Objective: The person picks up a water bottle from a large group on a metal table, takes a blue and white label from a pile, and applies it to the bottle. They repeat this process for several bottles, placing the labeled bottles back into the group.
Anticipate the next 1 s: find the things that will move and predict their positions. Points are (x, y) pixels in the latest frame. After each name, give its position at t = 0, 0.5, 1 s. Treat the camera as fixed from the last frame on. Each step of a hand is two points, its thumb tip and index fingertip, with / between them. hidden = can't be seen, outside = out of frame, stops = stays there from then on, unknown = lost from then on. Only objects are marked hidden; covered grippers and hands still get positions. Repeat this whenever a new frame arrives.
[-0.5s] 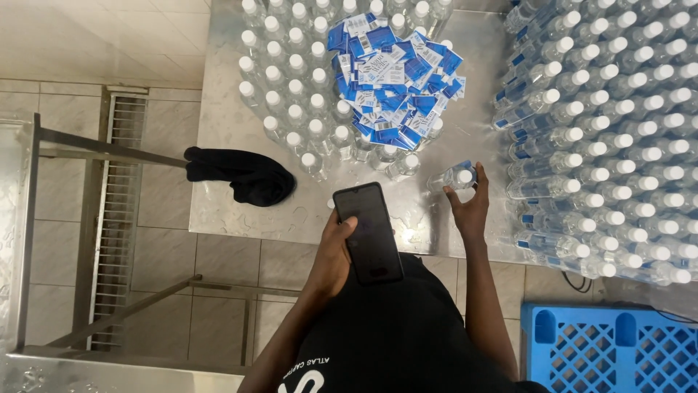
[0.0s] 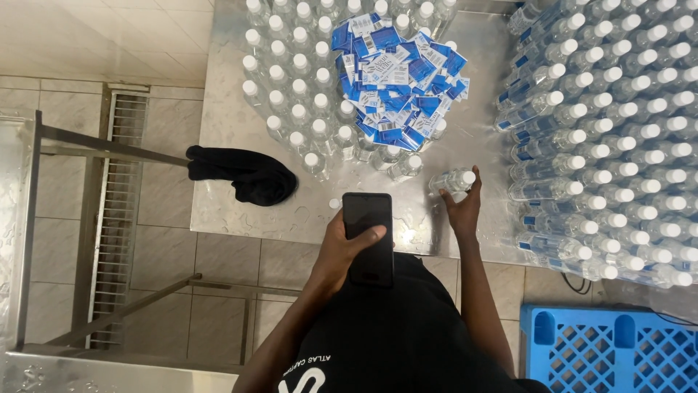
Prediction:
black smartphone: (369, 239) (383, 249) (384, 247)
left hand: (381, 234)/(369, 202) (358, 214)/(405, 223) (355, 214)/(418, 232)
right hand: (439, 189)/(477, 167) (436, 192)/(462, 175) (435, 190)/(461, 176)

